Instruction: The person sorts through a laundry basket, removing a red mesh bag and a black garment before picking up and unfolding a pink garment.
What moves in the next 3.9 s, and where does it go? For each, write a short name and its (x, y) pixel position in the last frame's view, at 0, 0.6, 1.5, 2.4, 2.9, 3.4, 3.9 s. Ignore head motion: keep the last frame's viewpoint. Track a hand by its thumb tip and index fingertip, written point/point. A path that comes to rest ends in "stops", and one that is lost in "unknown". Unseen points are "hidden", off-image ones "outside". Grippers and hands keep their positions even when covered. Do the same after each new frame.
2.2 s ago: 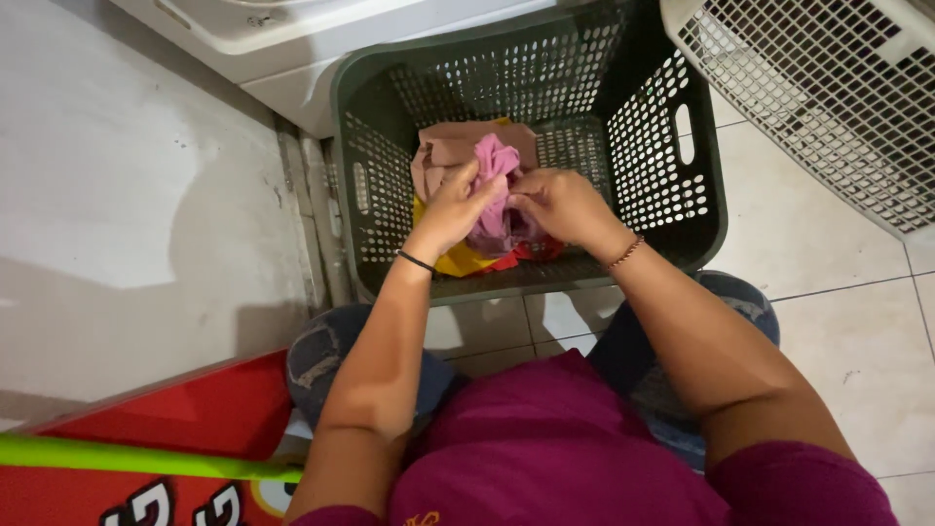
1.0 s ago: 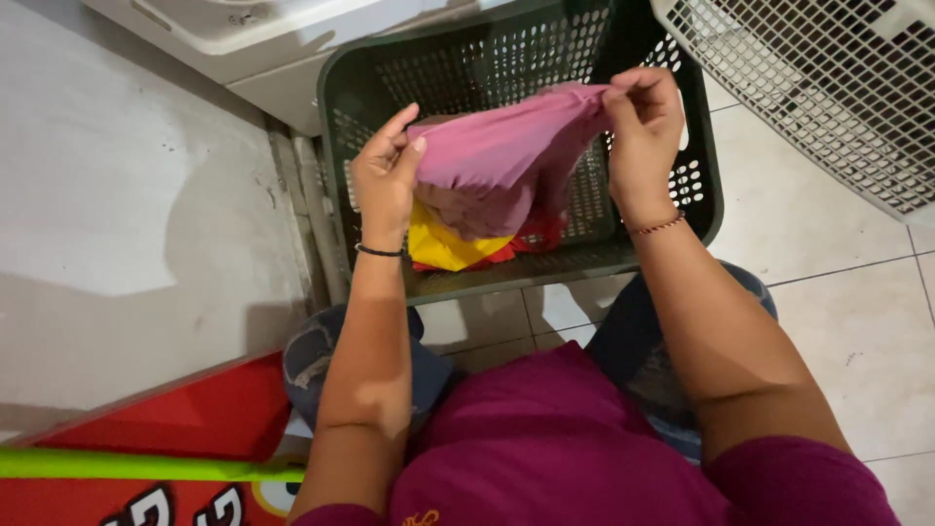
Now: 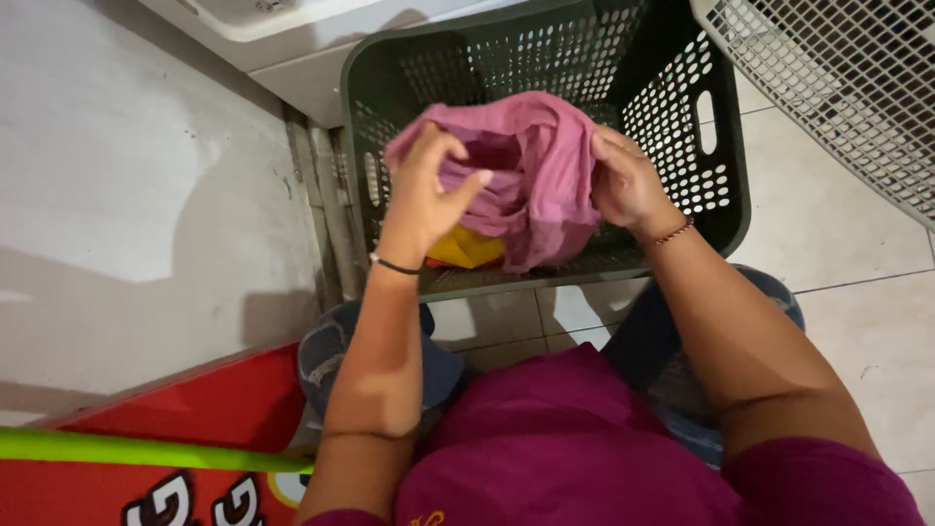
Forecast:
bright pink garment: (514, 172) (546, 176) (493, 203) (487, 180) (495, 204) (544, 209) (588, 216)
left hand: (487, 178)/(460, 162) (518, 223)/(488, 213) (451, 165)/(447, 182) (386, 133)/(390, 149) (464, 153)/(463, 161) (528, 199)/(522, 180) (560, 220)/(548, 199)
right hand: (599, 134)/(561, 127) (606, 116)/(575, 113) (536, 184)/(534, 183) (559, 156)/(556, 137) (598, 139)/(603, 123) (566, 175)/(563, 187) (660, 197)/(643, 200)

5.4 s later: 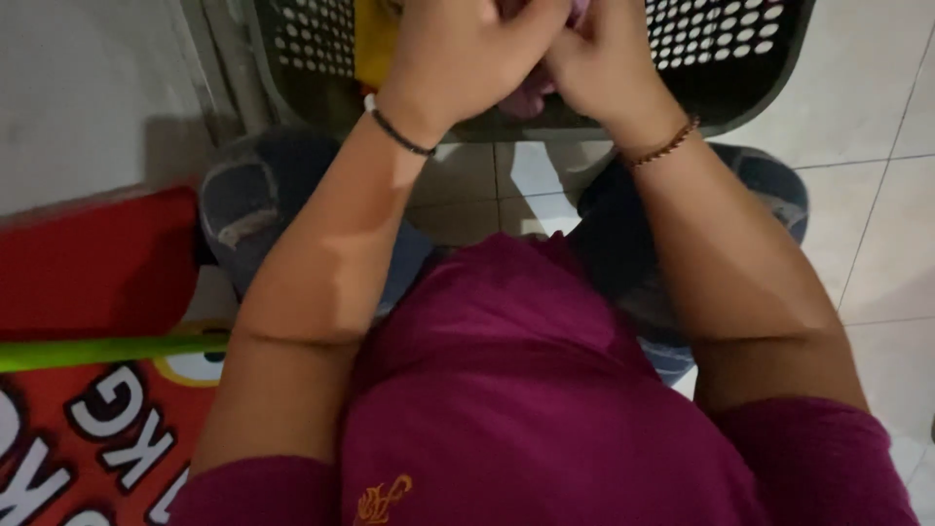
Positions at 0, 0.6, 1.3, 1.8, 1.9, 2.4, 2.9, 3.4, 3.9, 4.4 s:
bright pink garment: (535, 58) outside outside outside outside outside outside outside hidden hidden
right hand: (542, 26)/(536, 30) outside outside (558, 56)/outside (541, 52)/outside outside outside outside unknown

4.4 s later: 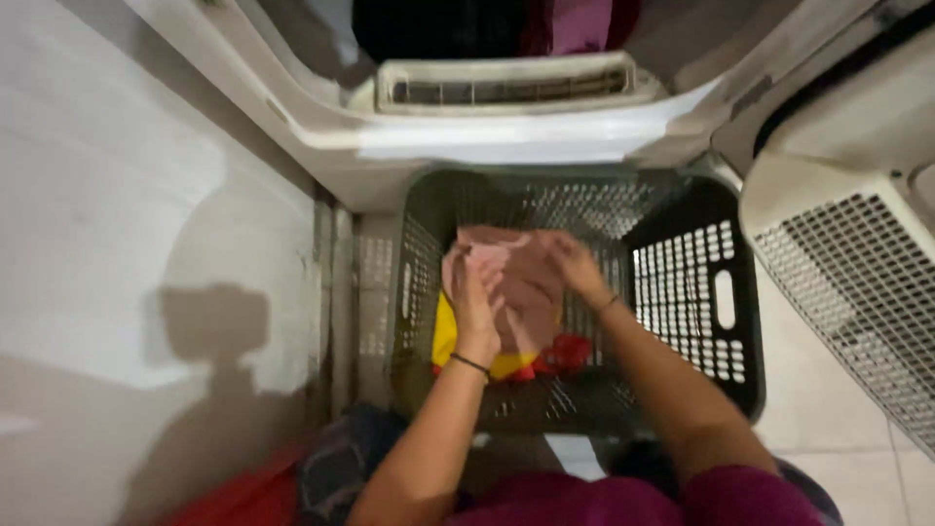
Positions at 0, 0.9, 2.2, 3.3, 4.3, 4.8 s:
pale peach-pink garment: (508, 286) (501, 268) (572, 333) (673, 319) (579, 359) (608, 347)
left hand: (466, 263)/(481, 256) (430, 266)/(453, 253) (528, 275)/(523, 243) (494, 281)/(470, 242) (497, 260)/(522, 263) (537, 291)/(539, 274)
right hand: (544, 234)/(537, 234) (527, 346)/(514, 343) (657, 277)/(604, 285) (691, 240)/(661, 226) (563, 312)/(561, 274) (611, 272)/(607, 242)

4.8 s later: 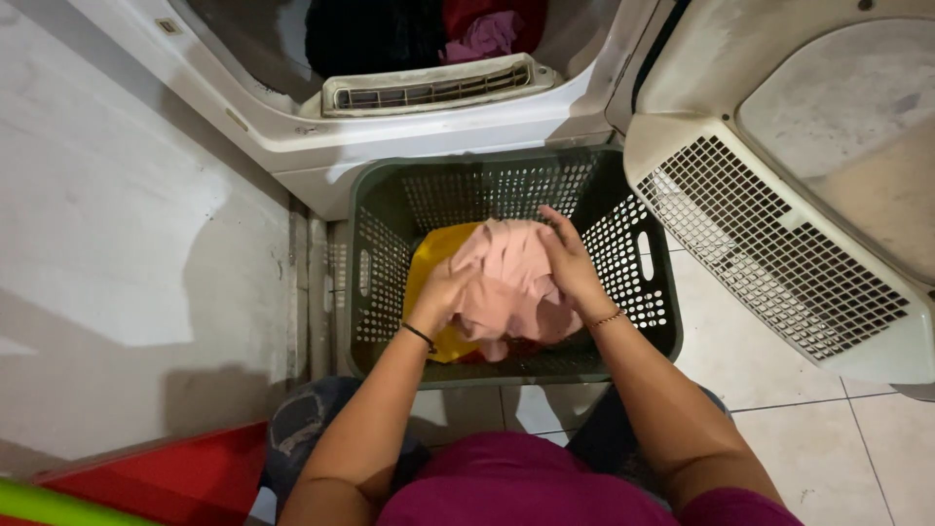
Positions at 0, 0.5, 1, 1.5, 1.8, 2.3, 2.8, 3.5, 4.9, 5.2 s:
pale peach-pink garment: (507, 281) (482, 292) (501, 268) (511, 275) (486, 277) (480, 286) (477, 286) (437, 297) (438, 256) (448, 280)
left hand: (480, 265)/(484, 253) (451, 246)/(470, 237) (373, 229)/(401, 220) (458, 251)/(467, 246) (432, 243)/(444, 232) (437, 254)/(439, 245) (425, 248)/(424, 239) (372, 251)/(372, 242) (383, 258)/(404, 237) (394, 248)/(406, 242)
right hand: (536, 238)/(534, 214) (509, 280)/(493, 259) (548, 240)/(533, 249) (543, 242)/(531, 257) (518, 282)/(520, 281) (543, 257)/(540, 258) (544, 254)/(541, 261) (512, 283)/(506, 276) (513, 322)/(509, 288) (531, 311)/(521, 317)

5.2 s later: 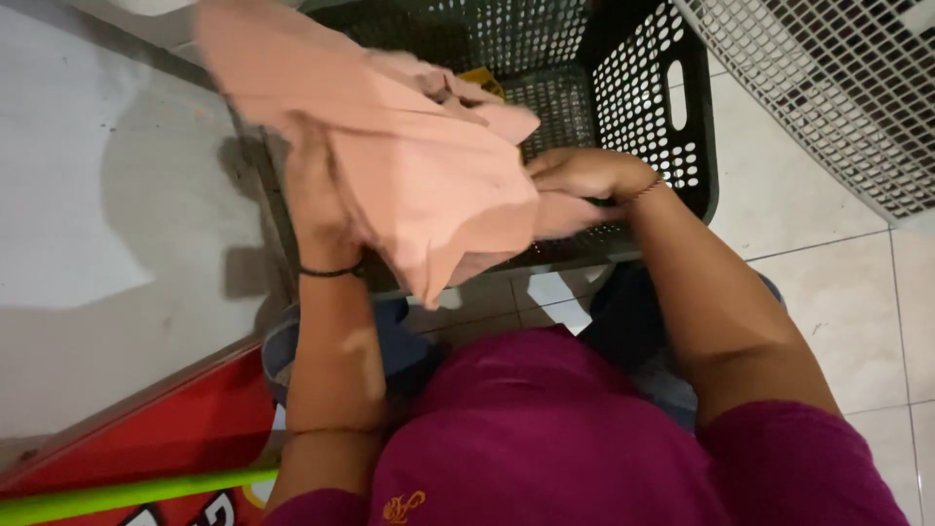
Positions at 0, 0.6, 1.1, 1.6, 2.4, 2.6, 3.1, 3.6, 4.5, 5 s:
pale peach-pink garment: (416, 161) (487, 137) (480, 165) (455, 167) (498, 169) (519, 178) (469, 180) (451, 178) (519, 149) (439, 184)
left hand: (329, 131)/(347, 118) (537, 207)/(520, 177) (438, 136)/(453, 129) (429, 135)/(466, 128) (478, 200)/(441, 111) (478, 188)/(480, 152) (409, 134)/(427, 123) (387, 127)/(407, 108) (437, 140)/(451, 120) (397, 132)/(416, 122)
right hand: (526, 184)/(514, 191) (568, 86)/(530, 96) (620, 51)/(596, 69) (483, 185)/(504, 98) (551, 133)/(524, 134) (579, 130)/(548, 125) (531, 127)/(535, 67) (510, 134)/(495, 126) (590, 82)/(567, 73) (501, 158)/(496, 145)

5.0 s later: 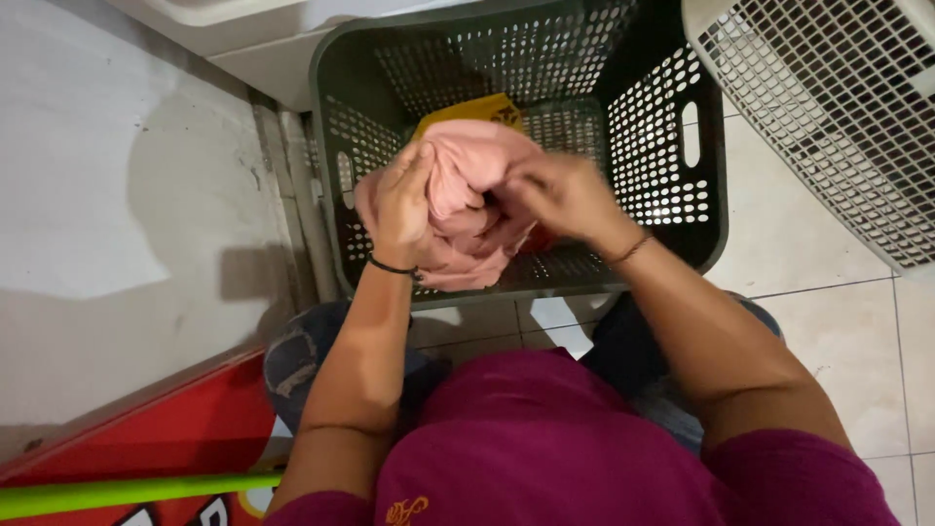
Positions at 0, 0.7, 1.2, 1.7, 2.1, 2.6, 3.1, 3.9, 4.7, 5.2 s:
pale peach-pink garment: (460, 202) (482, 202) (542, 206) (501, 211) (479, 220) (498, 213) (543, 198) (492, 175) (545, 193) (488, 174)
left hand: (423, 150)/(442, 141) (403, 150)/(428, 142) (512, 222)/(488, 163) (459, 178)/(467, 159) (448, 195)/(459, 166) (423, 161)/(403, 124) (512, 219)/(519, 206) (421, 153)/(447, 144) (493, 203)/(499, 213) (407, 159)/(424, 152)
right hand: (522, 180)/(518, 167) (557, 140)/(549, 150) (563, 156)/(552, 154) (558, 139)/(570, 135) (508, 199)/(502, 167) (549, 187)/(526, 185) (565, 154)/(521, 145) (504, 199)/(513, 162) (573, 139)/(546, 136) (553, 166)/(559, 131)

